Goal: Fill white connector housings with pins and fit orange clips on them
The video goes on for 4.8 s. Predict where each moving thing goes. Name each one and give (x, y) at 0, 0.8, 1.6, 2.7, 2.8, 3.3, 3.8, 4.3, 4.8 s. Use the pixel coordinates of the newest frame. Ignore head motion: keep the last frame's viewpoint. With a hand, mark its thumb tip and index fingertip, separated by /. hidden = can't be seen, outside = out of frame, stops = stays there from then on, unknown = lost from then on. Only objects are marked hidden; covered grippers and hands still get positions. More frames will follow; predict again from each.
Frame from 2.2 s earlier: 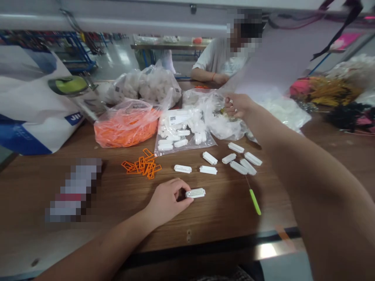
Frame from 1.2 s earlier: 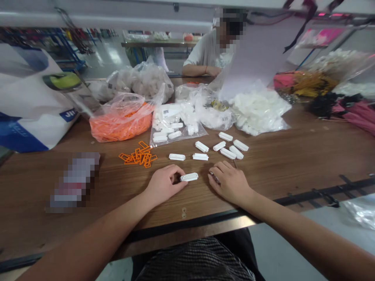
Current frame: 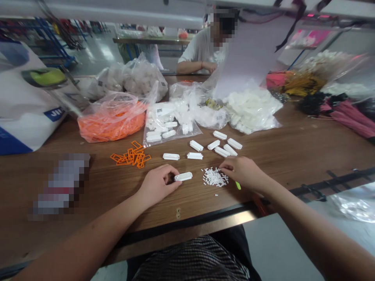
right hand: (224, 168)/(221, 172) (222, 169)/(224, 173) (183, 175)/(183, 179) (220, 166)/(219, 170) (218, 167)/(218, 171) (221, 165)/(219, 169) stops

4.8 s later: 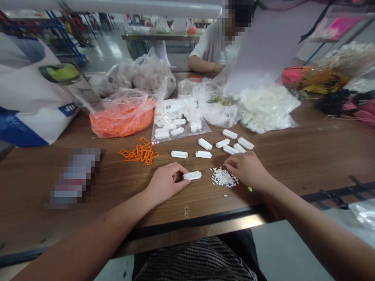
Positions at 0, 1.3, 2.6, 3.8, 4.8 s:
right hand: (228, 163)/(228, 170) (191, 174)/(191, 178) (231, 166)/(234, 173) (196, 172)/(197, 177) (193, 175)/(193, 180)

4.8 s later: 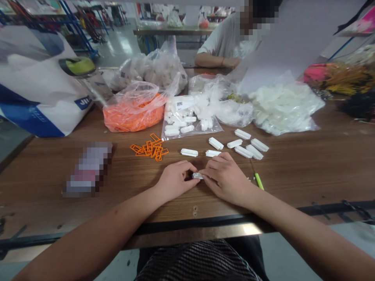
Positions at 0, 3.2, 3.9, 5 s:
clear bag of white pins: (235, 112) (219, 99) (225, 94) (225, 94)
right hand: (203, 173)/(203, 178) (214, 100)/(214, 102) (250, 160)/(254, 169) (255, 175)/(253, 181)

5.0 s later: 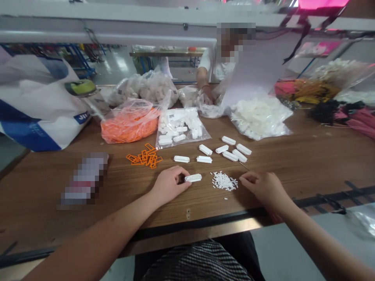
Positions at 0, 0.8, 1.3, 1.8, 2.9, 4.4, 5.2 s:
right hand: (242, 177)/(242, 183) (195, 175)/(196, 179) (197, 178)/(196, 183) (225, 172)/(226, 178) (237, 176)/(237, 182) (238, 176)/(235, 179) (197, 174)/(197, 179)

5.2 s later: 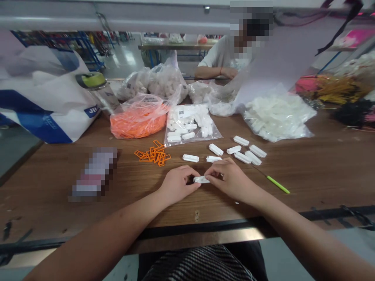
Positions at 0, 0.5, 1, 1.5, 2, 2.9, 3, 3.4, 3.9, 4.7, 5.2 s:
right hand: (207, 175)/(207, 180) (206, 176)/(205, 180) (207, 176)/(205, 182) (207, 175)/(207, 181) (204, 176)/(204, 182) (221, 169)/(220, 174) (226, 170)/(225, 174) (224, 172)/(226, 179) (223, 171)/(224, 176) (202, 177)/(205, 183) (202, 177)/(204, 183)

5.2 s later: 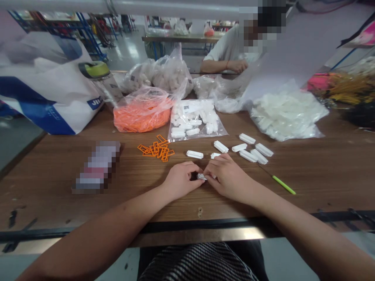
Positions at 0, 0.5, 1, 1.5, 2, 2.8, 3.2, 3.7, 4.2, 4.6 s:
right hand: (206, 174)/(208, 180) (208, 172)/(208, 177) (208, 178)/(205, 182) (241, 168)/(237, 173) (243, 169)/(241, 174) (237, 168)/(235, 173) (238, 169)/(237, 173) (219, 172)/(219, 177) (212, 172)/(211, 177) (214, 172)/(211, 177)

